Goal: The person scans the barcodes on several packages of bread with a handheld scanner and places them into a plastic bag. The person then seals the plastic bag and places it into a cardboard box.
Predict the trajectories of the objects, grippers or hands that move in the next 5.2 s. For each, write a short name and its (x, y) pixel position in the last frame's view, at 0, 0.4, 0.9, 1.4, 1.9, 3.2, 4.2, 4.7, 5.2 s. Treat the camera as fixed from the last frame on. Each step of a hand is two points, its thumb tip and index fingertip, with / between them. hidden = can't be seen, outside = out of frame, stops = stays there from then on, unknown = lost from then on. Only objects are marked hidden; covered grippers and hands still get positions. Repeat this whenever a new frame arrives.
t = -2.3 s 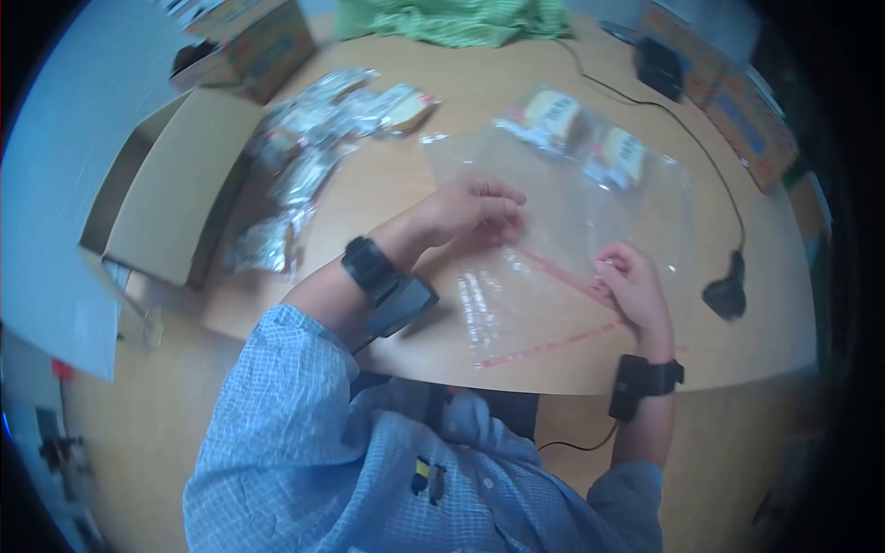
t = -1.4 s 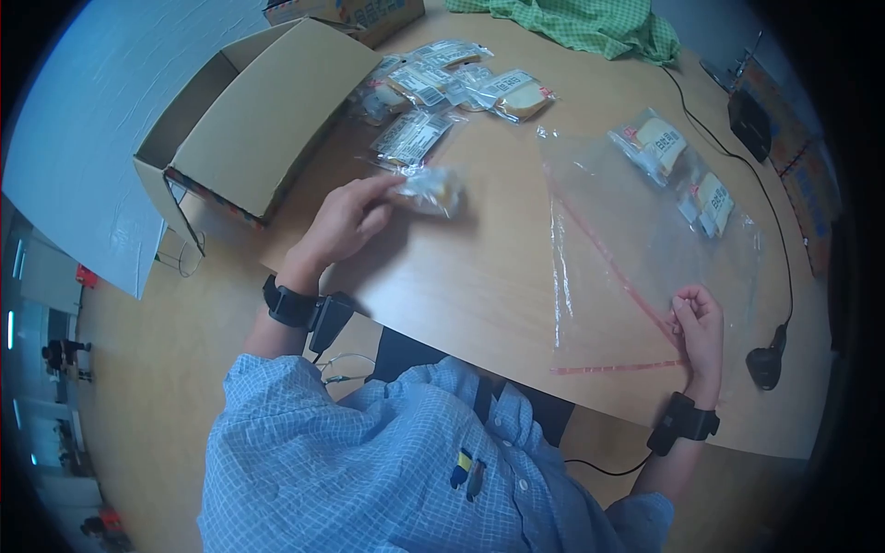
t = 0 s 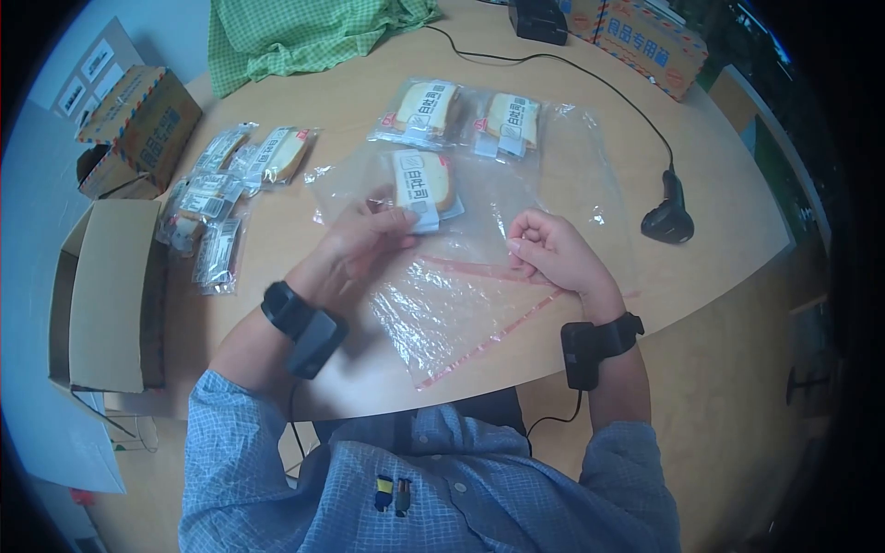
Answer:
clear plastic bag with red strip: (442, 228) (449, 228) (451, 226) (455, 224) (450, 224) (395, 255) (411, 213) (385, 191) (19, 301)
wrapped bread slice: (426, 185) (476, 170) (503, 134) (502, 113) (501, 116) (410, 167) (433, 200) (436, 160) hidden
wrapped bread slice: (423, 111) (423, 111) (423, 111) (423, 111) (423, 111) (369, 181) (400, 212) (422, 181) hidden
wrapped bread slice: (509, 123) (509, 123) (509, 123) (509, 123) (509, 123) (459, 150) hidden hidden hidden
left hand: (409, 211)/(411, 190) (444, 195)/(445, 161) (481, 157)/(483, 168) (503, 140)/(510, 143) (381, 262)/(388, 242) (322, 282)/(347, 254) (405, 209)/(386, 164) (369, 198)/(345, 153) unknown
right hand: (511, 245)/(514, 245) (510, 244)/(513, 244) (510, 247)/(515, 248) (511, 248)/(514, 248) (512, 248)/(514, 247) (502, 224)/(476, 190) (468, 208)/(480, 234) (496, 181)/(492, 205) (493, 192)/(499, 210)

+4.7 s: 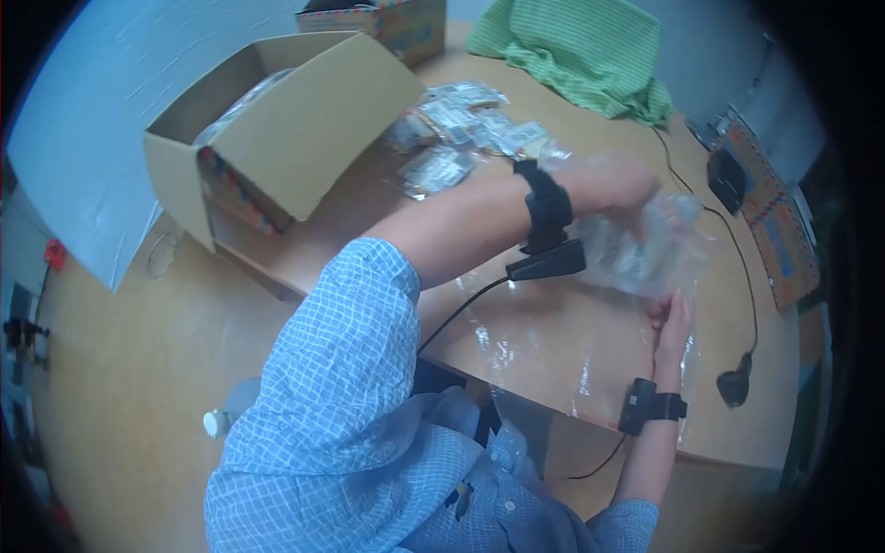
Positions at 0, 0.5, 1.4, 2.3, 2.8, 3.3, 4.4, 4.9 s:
clear plastic bag with red strip: (639, 246) (246, 11) (247, 98) (232, 99) (224, 100) stops
wrapped bread slice: hidden hidden hidden hidden (471, 132) (489, 153) (586, 234) (583, 269)
wrapped bread slice: hidden hidden hidden hidden hidden (454, 150) (465, 170) (465, 170)
left hand: (635, 243)/(631, 201) outside (230, 110)/(239, 93) (229, 94)/(231, 76) (460, 148)/(445, 113) (477, 190)/(466, 144) (519, 239)/(568, 226) (536, 275)/(573, 262)
right hand: (678, 288)/(664, 301) (665, 292)/(660, 307) (667, 290)/(661, 307) (661, 281)/(656, 298) (657, 283)/(653, 299) (671, 252)/(673, 259) (617, 321)/(630, 285) (613, 273)/(630, 250)

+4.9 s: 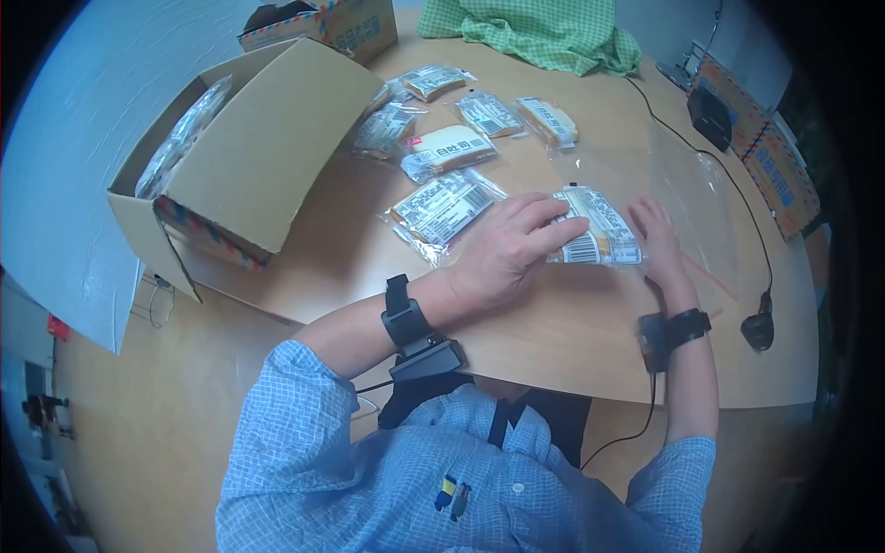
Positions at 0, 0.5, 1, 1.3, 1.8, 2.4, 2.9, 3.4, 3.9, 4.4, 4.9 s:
clear plastic bag with red strip: (622, 228) (622, 228) (660, 252) (664, 239) (659, 227) (606, 192) (658, 209) (657, 229) (656, 228) (657, 226) (652, 217)
wrapped bread slice: (595, 228) (670, 267) (701, 260) (706, 264) (713, 266) (670, 288) (643, 263) (598, 190) (574, 162) (551, 137) (610, 255)
left hand: (547, 244)/(584, 222) (625, 281)/(672, 268) (625, 242)/(636, 219) (678, 246)/(689, 224) (649, 192)/(646, 192) (582, 248)/(577, 243) (616, 265)/(652, 238) (583, 167)/(582, 155) (555, 144)/(554, 132) (524, 121)/(525, 111) (603, 234)/(599, 230)
right hand: (623, 229)/(634, 202) (702, 249)/(677, 231) (724, 258)/(721, 246) (732, 262)/(728, 252) (738, 266)/(728, 248) (695, 273)/(683, 251) (681, 252)/(665, 232) (651, 273)/(657, 265) (655, 267)/(656, 266) (668, 260)/(666, 253) (638, 286)/(637, 267)

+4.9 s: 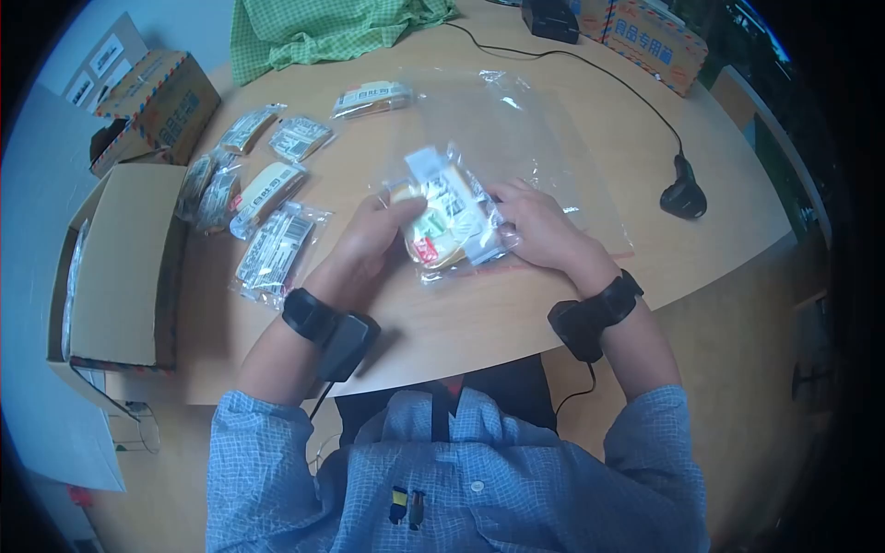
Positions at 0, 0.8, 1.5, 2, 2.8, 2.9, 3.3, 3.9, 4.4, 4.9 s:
clear plastic bag with red strip: (477, 152) (480, 148) (485, 142) (477, 136) (463, 150) (463, 151) (460, 156) (473, 153) (497, 156) (504, 163)
wrapped bread slice: (447, 214) (507, 264) (502, 234) (511, 216) (485, 161) (485, 162) (484, 172) (489, 177) (521, 156) (539, 133)
left hand: (421, 200)/(426, 195) (504, 225)/(511, 221) (489, 277)/(477, 187) (500, 266)/(501, 192) (479, 214)/(472, 171) (476, 218)/(474, 182) (479, 201)/(471, 161) (474, 188)/(460, 156) (516, 198)/(514, 146) (510, 162)/(509, 127)
right hand: (492, 230)/(484, 211) (537, 173)/(543, 174) (536, 179)/(541, 179) (531, 180)/(539, 167) (545, 163)/(550, 152) (542, 168)/(545, 150) (535, 187)/(528, 172) (529, 205)/(517, 192) (538, 210)/(528, 204) (536, 216)/(535, 212)

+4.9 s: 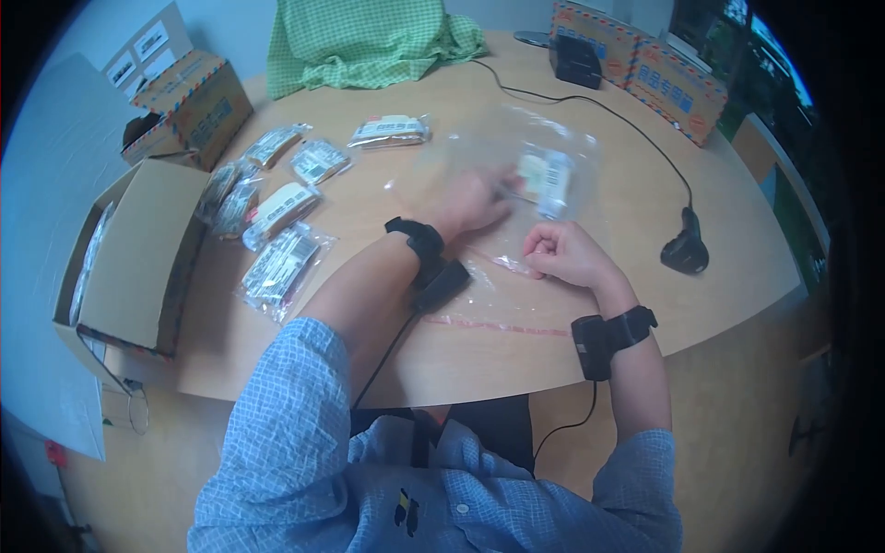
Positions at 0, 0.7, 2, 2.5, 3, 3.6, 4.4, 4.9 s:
clear plastic bag with red strip: (505, 207) (496, 214) (492, 201) (496, 226) (495, 221) (502, 219) (502, 205) (506, 202)
wrapped bread slice: (390, 131) (390, 131) (396, 119) (344, 177) (395, 274) stops
wrapped bread slice: (282, 268) (282, 268) (282, 268) (282, 268) (282, 268) (262, 253) (498, 296) (496, 218)
left hand: (511, 207)/(515, 172) (501, 211)/(498, 199) (387, 129)/(383, 121) (311, 169)/(338, 171) (343, 244)/(352, 239) (240, 257)/(244, 236) (461, 269)/(471, 272) (487, 239)/(475, 201)
right hand: (530, 261)/(529, 257) (540, 231)/(547, 232) (537, 237)/(543, 227) (536, 235)/(541, 230) (538, 234)/(541, 231) (540, 230)/(542, 224) (527, 222)/(530, 220) (520, 228)/(519, 227)

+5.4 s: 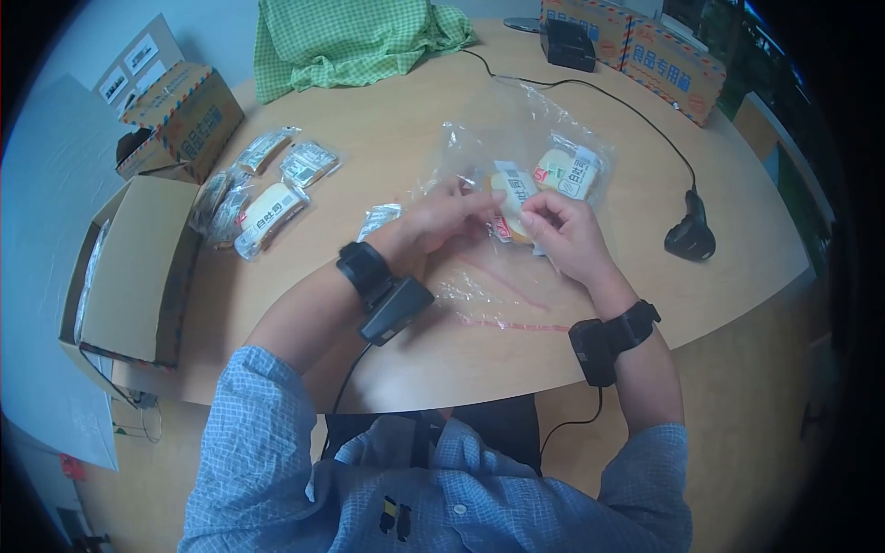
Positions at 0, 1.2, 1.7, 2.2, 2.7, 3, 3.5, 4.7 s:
clear plastic bag with red strip: (509, 196) (500, 193) (472, 203) (472, 199) (480, 194) (481, 193) (489, 198) (511, 216)
wrapped bread slice: (567, 171) (546, 150) (506, 156) (513, 147) (522, 137) (525, 134) (541, 145) (541, 145)
wrapped bread slice: (513, 200) (493, 145) (456, 160) (458, 143) (476, 129) (474, 125) (485, 131) (510, 133)
left hand: (499, 204)/(484, 181) (499, 200)/(516, 164) (442, 242)/(446, 206) (478, 213)/(481, 195) (509, 202)/(518, 169) (514, 189)/(507, 152) (526, 189)/(509, 157) (511, 167)/(522, 147)
right hand: (522, 218)/(523, 216) (527, 224)/(529, 225) (526, 225)/(527, 224) (509, 249)/(511, 244) (485, 295)/(478, 259) (490, 288)/(490, 254) (486, 292)/(487, 252) (503, 303)/(508, 282)

